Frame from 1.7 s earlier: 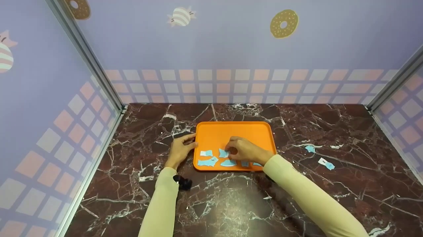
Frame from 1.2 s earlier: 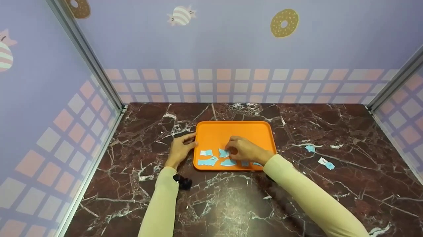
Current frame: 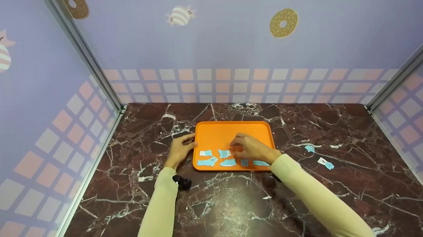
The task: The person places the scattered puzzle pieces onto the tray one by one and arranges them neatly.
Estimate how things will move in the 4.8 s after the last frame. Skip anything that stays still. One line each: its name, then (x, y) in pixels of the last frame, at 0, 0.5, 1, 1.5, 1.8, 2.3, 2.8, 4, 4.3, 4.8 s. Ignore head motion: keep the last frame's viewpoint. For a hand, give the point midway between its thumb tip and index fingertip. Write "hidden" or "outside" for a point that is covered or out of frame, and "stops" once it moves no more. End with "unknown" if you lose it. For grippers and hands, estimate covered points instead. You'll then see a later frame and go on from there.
right hand: (230, 148) (241, 142) (253, 140) (267, 138) (277, 138) (291, 138) (302, 139) (309, 146) stops

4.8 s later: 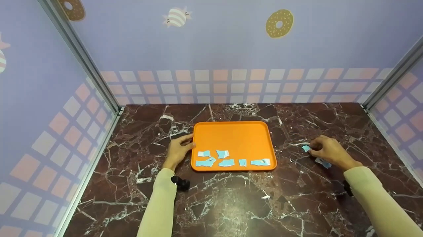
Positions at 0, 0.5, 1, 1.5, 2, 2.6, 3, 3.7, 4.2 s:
small jagged blue paper piece: (307, 148) (305, 147) (299, 144) (290, 143) (280, 143) (267, 142) (259, 143) (249, 146) (243, 148)
right hand: (307, 147) (306, 146) (299, 143) (290, 142) (280, 142) (267, 141) (260, 142) (249, 144) (244, 146)

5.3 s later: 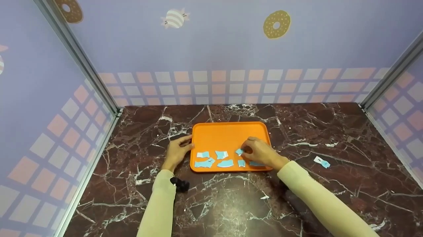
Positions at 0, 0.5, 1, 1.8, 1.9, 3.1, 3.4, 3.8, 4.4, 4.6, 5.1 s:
right hand: (239, 149) (239, 151) (238, 151) (259, 143) (263, 142) (284, 143) (291, 144) (302, 145) (315, 152) (317, 155) (320, 160)

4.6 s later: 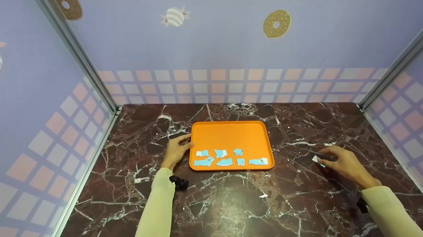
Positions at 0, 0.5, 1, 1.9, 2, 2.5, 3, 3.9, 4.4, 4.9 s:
long blue and white paper piece: (319, 161) (320, 161) (320, 160) (312, 153) (310, 153) (300, 149) (286, 146) (265, 146) (260, 147) (256, 150)
right hand: (316, 154) (318, 159) (320, 160) (311, 153) (309, 152) (300, 148) (286, 145) (265, 145) (259, 147) (256, 148)

